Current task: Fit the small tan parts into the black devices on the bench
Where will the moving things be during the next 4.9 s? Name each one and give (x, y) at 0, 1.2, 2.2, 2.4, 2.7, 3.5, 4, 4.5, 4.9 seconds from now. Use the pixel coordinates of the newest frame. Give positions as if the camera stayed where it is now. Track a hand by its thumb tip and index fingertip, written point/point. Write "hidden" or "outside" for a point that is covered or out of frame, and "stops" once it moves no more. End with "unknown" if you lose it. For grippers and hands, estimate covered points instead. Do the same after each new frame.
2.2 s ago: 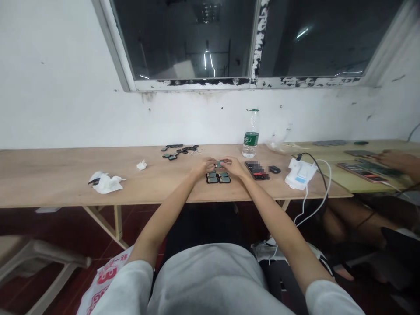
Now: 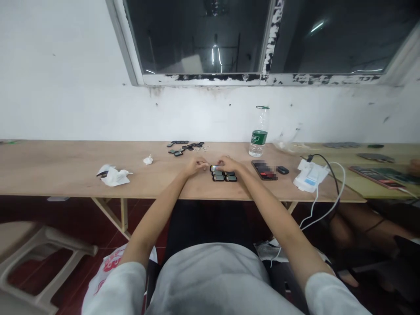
left hand: (209, 165)/(208, 166) (211, 165)/(214, 165) (205, 171)/(204, 167) (207, 171)/(206, 166) (207, 171)/(207, 170) (210, 168)/(212, 167) (213, 176)/(216, 175) (212, 174)/(216, 172) (199, 168)/(200, 164)
right hand: (216, 170)/(217, 167) (214, 161)/(217, 161) (218, 164)/(217, 166) (219, 170)/(219, 172) (217, 174)/(219, 175) (216, 166)/(218, 166) (218, 170)/(218, 170) (218, 168)/(219, 169) (219, 166)/(220, 167)

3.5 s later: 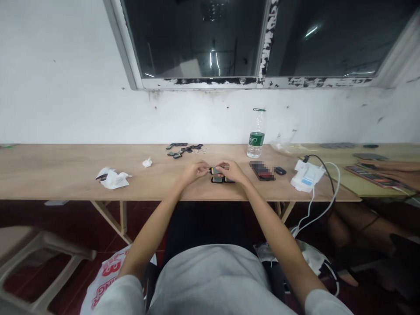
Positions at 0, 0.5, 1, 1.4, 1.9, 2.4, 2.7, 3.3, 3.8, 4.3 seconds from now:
left hand: (209, 170)/(211, 168) (212, 178)/(214, 177) (211, 176)/(214, 173) (198, 170)/(199, 166) (201, 175)/(203, 170) (204, 175)/(203, 175) (204, 174)/(205, 170) (212, 175)/(214, 172) (216, 177)/(218, 173) (217, 177)/(220, 172)
right hand: (215, 167)/(216, 168) (216, 171)/(216, 172) (217, 170)/(217, 170) (217, 168)/(218, 168) (224, 167)/(224, 168) (231, 175)/(230, 176) (230, 174)/(230, 176) (229, 176)/(229, 174) (227, 170)/(227, 168) (222, 173)/(223, 170)

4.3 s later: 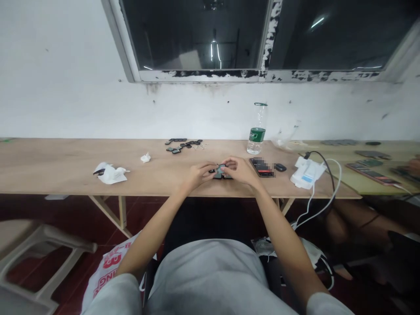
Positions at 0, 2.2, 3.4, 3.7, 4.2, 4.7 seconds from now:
left hand: (216, 173)/(219, 168) (192, 170)/(193, 164) (196, 174)/(194, 168) (201, 170)/(200, 166) (217, 178)/(221, 175) (214, 180)/(219, 177)
right hand: (221, 168)/(222, 166) (233, 168)/(232, 167) (231, 179)/(229, 178) (232, 183)/(231, 177) (221, 174)/(218, 176) (221, 173)/(218, 176)

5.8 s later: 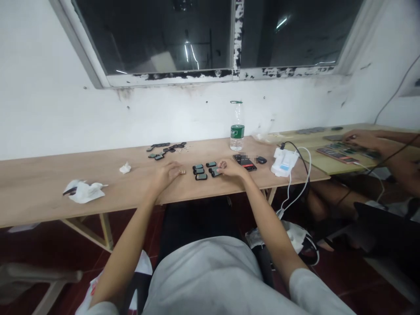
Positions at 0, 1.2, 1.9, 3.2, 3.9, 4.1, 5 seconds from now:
small tan part: hidden hidden hidden (188, 169) hidden hidden (178, 174)
left hand: (181, 171)/(181, 167) (178, 176)/(177, 172) (193, 177)/(194, 175) (185, 171)/(190, 169) (175, 175)/(178, 174) (175, 177)/(177, 174) (171, 174)/(173, 172)
right hand: (217, 171)/(219, 170) (203, 179)/(202, 178) (200, 175)/(196, 171) (201, 172)/(201, 169) (204, 177)/(202, 175) (203, 177)/(203, 176) (225, 165)/(223, 167)

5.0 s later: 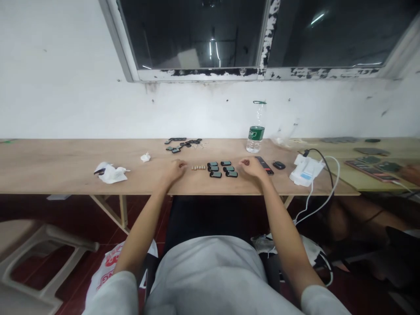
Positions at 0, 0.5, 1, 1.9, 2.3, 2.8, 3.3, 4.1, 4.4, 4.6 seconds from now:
black device with grey screen: (232, 174) (232, 174) (231, 174) (217, 166) (216, 166) (218, 169) (232, 173) hidden hidden hidden
black device with grey screen: (216, 174) (216, 174) (216, 174) (216, 174) (216, 174) (216, 174) (216, 174) (216, 174) (215, 169) (215, 166)
small tan part: (196, 167) (196, 167) (196, 167) hidden hidden hidden (195, 168) (202, 172) (210, 169) (212, 166)
small tan part: (192, 168) (192, 168) (193, 168) (210, 164) (211, 165) hidden hidden hidden hidden hidden
left hand: (186, 166)/(188, 165) (187, 169)/(189, 170) (193, 170)/(193, 168) (209, 165)/(213, 163) (212, 167)/(215, 163) (210, 171)/(211, 164) (196, 170)/(197, 168) (204, 173)/(208, 172) (210, 171)/(215, 168) (210, 168)/(214, 167)
right hand: (240, 164)/(238, 167) (237, 169)/(236, 172) (231, 175)/(235, 175) (215, 162)/(220, 163) (214, 163)/(218, 164) (217, 167)/(219, 167) (233, 171)/(234, 172) (218, 178)/(217, 173) (216, 171)/(216, 167) (215, 168)/(217, 165)

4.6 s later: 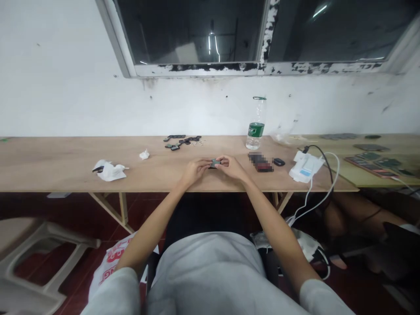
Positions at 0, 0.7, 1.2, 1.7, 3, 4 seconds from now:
black device with grey screen: hidden hidden hidden (232, 165) (217, 163) (214, 165)
black device with grey screen: (215, 163) (213, 167) (217, 173) stops
small tan part: (198, 164) (198, 164) (198, 164) (198, 164) (211, 164) hidden
left hand: (209, 165)/(213, 164) (210, 172)/(212, 166) (214, 174)/(215, 170) (197, 167)/(201, 164) (212, 164)/(215, 163) (212, 170)/(211, 163)
right hand: (215, 165)/(216, 162) (214, 169)/(213, 166) (227, 164)/(222, 164) (237, 165)/(234, 167) (217, 162)/(218, 161) (215, 166)/(214, 163)

